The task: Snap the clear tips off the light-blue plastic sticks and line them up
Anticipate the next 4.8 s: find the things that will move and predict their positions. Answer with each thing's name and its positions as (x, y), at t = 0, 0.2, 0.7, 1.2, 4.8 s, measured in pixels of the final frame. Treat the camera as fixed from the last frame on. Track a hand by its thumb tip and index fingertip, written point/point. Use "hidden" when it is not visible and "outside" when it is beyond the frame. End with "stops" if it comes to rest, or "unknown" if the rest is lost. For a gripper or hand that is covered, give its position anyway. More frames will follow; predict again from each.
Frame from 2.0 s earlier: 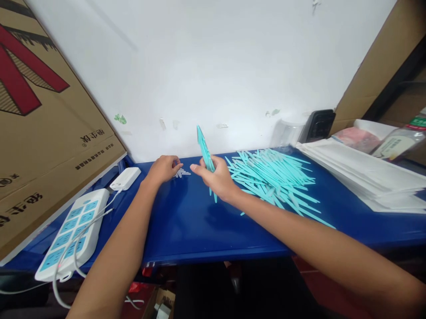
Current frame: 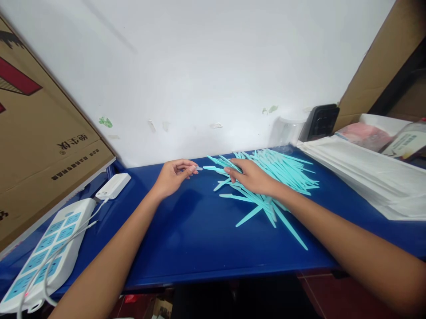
left hand: (198, 168)/(198, 168) (198, 168)/(198, 167) (199, 170)/(197, 166) (200, 171)/(198, 167) (167, 146)/(165, 141)
right hand: (224, 168)/(234, 178) (224, 168)/(234, 178) (225, 168)/(236, 178) (226, 168)/(236, 177) (224, 169)/(231, 168)

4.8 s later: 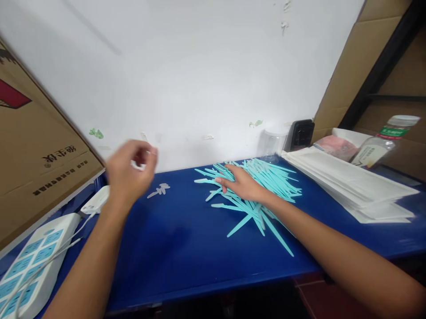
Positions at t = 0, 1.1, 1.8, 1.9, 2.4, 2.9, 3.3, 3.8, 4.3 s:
bunch of light-blue plastic sticks: (220, 177) (218, 180) (215, 182) (215, 182) (214, 181) (213, 182) (216, 179) (210, 185) (212, 186)
clear plastic tip: hidden hidden (175, 185) (183, 184) (189, 181) (192, 183) (190, 183) (192, 186) hidden
left hand: (160, 159)/(158, 154) (157, 182)/(158, 181) (177, 184)/(174, 187) (181, 182)/(181, 184) (186, 181)/(187, 181) (188, 183)/(191, 183) (186, 181)/(188, 181) (191, 185)/(193, 183) (163, 185)/(160, 187)
right hand: (215, 180)/(221, 179) (216, 183)/(218, 173) (213, 183)/(222, 190) (214, 182)/(222, 191) (215, 179)/(225, 191) (213, 180)/(222, 191) (216, 176)/(226, 190) (209, 184)/(213, 190) (210, 184)/(223, 197)

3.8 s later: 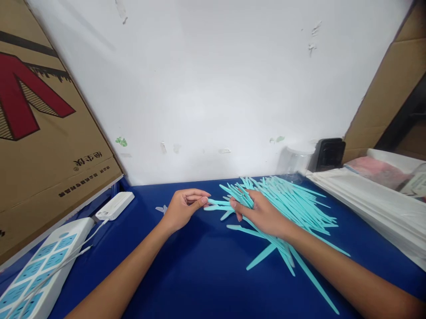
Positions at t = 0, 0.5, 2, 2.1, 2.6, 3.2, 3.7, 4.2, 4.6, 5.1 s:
bunch of light-blue plastic sticks: (231, 202) (233, 204) (229, 210) (229, 210) (231, 209) (231, 213) (232, 213) (233, 213) (232, 216) (230, 219)
clear plastic tip: hidden hidden (209, 198) (209, 199) (208, 193) (215, 206) (215, 208) (217, 207) (216, 211) (214, 216)
clear plastic tip: hidden hidden hidden hidden hidden hidden hidden (176, 211) (197, 197) (214, 197)
left hand: (209, 200)/(210, 198) (178, 196)/(175, 197) (207, 196)/(206, 196) (208, 195)/(205, 197) (207, 196)/(204, 195) (215, 208)/(214, 205) (205, 206)/(204, 201) (179, 216)/(172, 213) (199, 202)/(196, 203) (210, 200)/(211, 196)
right hand: (230, 202)/(234, 208) (231, 201)/(244, 218) (228, 208)/(228, 196) (228, 207)/(228, 197) (230, 204)/(229, 197) (227, 214)/(232, 221) (229, 211)/(233, 219) (230, 213)/(235, 219) (229, 216)/(233, 222) (227, 220)/(231, 225)

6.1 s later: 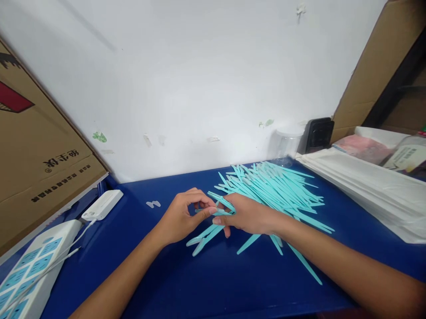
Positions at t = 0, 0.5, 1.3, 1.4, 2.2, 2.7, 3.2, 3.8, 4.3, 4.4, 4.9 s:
bunch of light-blue plastic sticks: (219, 218) (217, 209) (219, 207) (220, 210) (220, 212) (218, 212) (219, 201) (218, 204) (220, 203) (221, 201) (220, 197)
clear plastic tip: (199, 210) (199, 197) (199, 197) (200, 200) hidden hidden hidden hidden hidden hidden hidden
left hand: (217, 209)/(217, 210) (207, 199)/(207, 201) (201, 198)/(199, 202) (202, 201)/(200, 205) (207, 206)/(205, 210) (210, 208)/(206, 212) (202, 196)/(198, 205) (200, 194)/(198, 206) (192, 189)/(191, 200) (189, 187)/(188, 198) (192, 187)/(191, 195)
right hand: (212, 225)/(219, 222) (213, 214)/(226, 220) (216, 205)/(224, 206) (216, 207)/(225, 208) (214, 211)/(224, 213) (213, 214)/(227, 216) (218, 203)/(225, 209) (216, 205)/(223, 211) (218, 202)/(226, 210) (220, 198)/(227, 204) (221, 189)/(225, 194)

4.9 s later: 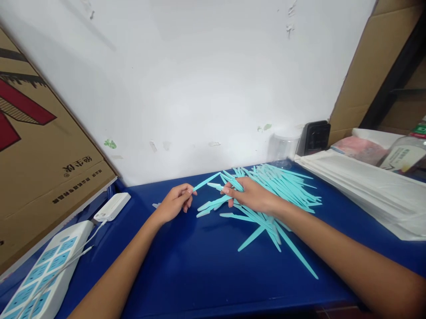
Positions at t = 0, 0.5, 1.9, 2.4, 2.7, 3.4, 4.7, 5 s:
bunch of light-blue plastic sticks: (222, 198) (211, 204) (215, 202) (214, 197) (215, 203) (218, 208) (214, 209) (217, 214)
left hand: (195, 189)/(195, 196) (210, 200)/(209, 211) (208, 198)/(210, 207) (205, 194)/(199, 206) (208, 193)/(203, 207) (212, 194)/(214, 210) (207, 193)/(196, 207) (214, 200)/(204, 212)
right hand: (222, 190)/(226, 195) (217, 197)/(219, 206) (218, 193)/(226, 203) (226, 178)/(227, 189) (218, 191)/(225, 202) (220, 193)/(226, 200) (213, 215)/(229, 215) (217, 228)/(228, 222)

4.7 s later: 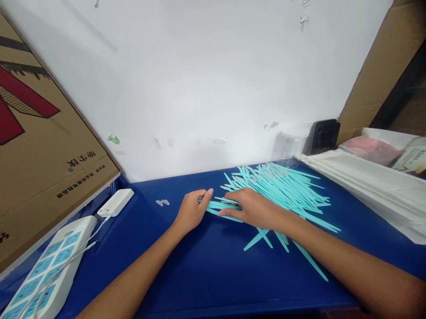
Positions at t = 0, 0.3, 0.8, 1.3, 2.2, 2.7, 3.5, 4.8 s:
clear plastic tip: hidden hidden hidden (190, 199) (197, 187) (207, 188) (208, 188) hidden
left hand: (212, 191)/(200, 205) (219, 198)/(208, 210) (169, 203)/(164, 195) (191, 199)/(185, 200) (201, 185)/(203, 183) (205, 184)/(204, 188) (207, 186)/(205, 190) (204, 193)/(204, 193)
right hand: (219, 213)/(235, 213) (222, 227)/(233, 221) (228, 195)/(230, 188) (230, 188)/(234, 196) (229, 188)/(229, 193) (227, 190)/(227, 196) (228, 188)/(229, 195) (229, 193)/(233, 198)

